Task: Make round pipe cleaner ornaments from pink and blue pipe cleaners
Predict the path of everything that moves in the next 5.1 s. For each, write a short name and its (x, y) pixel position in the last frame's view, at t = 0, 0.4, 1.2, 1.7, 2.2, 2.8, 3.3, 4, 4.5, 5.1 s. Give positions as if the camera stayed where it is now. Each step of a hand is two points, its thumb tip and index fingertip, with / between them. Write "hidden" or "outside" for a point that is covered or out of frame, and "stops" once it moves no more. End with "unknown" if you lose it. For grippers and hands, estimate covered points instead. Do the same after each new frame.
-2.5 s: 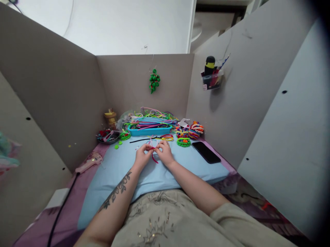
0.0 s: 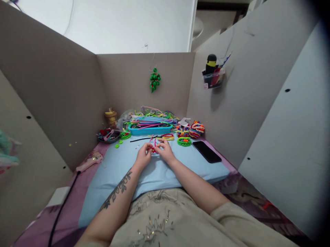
right hand: (155, 147)/(156, 149) (158, 144)/(158, 147) (158, 145)/(158, 144) (163, 145)/(159, 142) (160, 145)/(157, 143) (153, 152)/(153, 144) (155, 148)/(156, 143) (156, 147)/(155, 147) (156, 146)/(156, 146) (156, 149)/(157, 151)

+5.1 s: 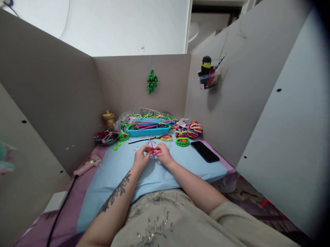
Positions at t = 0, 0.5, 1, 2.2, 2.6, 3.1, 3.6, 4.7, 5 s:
pink and blue pipe cleaner ornament: (154, 150) (150, 148) (154, 147) (153, 146) (152, 146) (152, 146) (152, 146) (154, 143) (150, 141)
left hand: (151, 151)/(152, 149) (148, 148)/(146, 146) (152, 152)/(152, 150) (149, 149)/(147, 145) (152, 149)/(148, 145) (151, 149)/(147, 146) (152, 149)/(147, 146) (153, 146)/(150, 139) (146, 144)/(143, 138)
right hand: (155, 150)/(155, 152) (150, 154)/(149, 153) (157, 147)/(156, 147) (157, 145)/(157, 148) (155, 146)/(155, 146) (152, 150)/(153, 149) (154, 147)/(155, 147) (155, 144)/(155, 147) (156, 141)/(155, 142)

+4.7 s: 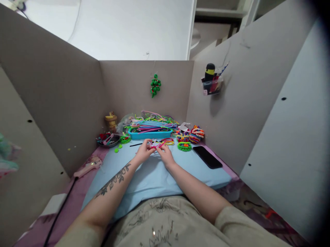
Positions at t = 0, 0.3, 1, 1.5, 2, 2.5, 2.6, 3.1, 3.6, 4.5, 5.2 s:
pink and blue pipe cleaner ornament: (156, 146) (152, 144) (150, 148) (151, 150) (151, 150) (150, 148) (150, 149) stops
left hand: (156, 150)/(152, 142) (148, 147)/(145, 141) (149, 150)/(145, 145) (150, 152)/(147, 146) (150, 152)/(147, 146) (151, 152)/(147, 146) (151, 152)/(147, 146) (150, 151)/(146, 146) (150, 150)/(146, 145) stops
right hand: (157, 148)/(157, 151) (158, 145)/(157, 146) (156, 148)/(153, 147) (155, 149)/(153, 148) (152, 151)/(153, 151) (153, 148)/(154, 149) (153, 149)/(153, 150) (152, 151)/(150, 153) (152, 153)/(149, 151) (149, 154)/(150, 156) (150, 154)/(152, 159)

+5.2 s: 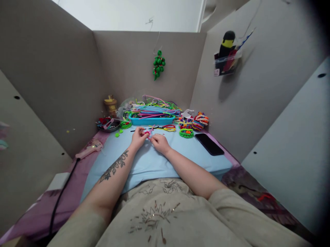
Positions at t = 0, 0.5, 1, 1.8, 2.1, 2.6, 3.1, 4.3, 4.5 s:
right hand: (150, 139)/(152, 144) (150, 139)/(150, 143) (149, 141)/(149, 145) (153, 135)/(153, 139) (154, 135)/(154, 135) (156, 135)/(156, 135) (158, 134)/(158, 132) (152, 138)/(149, 136) (153, 136)/(150, 134)

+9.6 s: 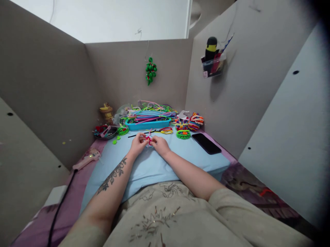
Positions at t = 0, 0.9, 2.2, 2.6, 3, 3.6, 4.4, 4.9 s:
right hand: (151, 143)/(151, 143) (153, 144)/(147, 141) (154, 137)/(153, 137) (151, 139)/(151, 136) (152, 138)/(153, 140) (157, 134)/(157, 136) (153, 137)/(152, 139) (153, 138)/(150, 136)

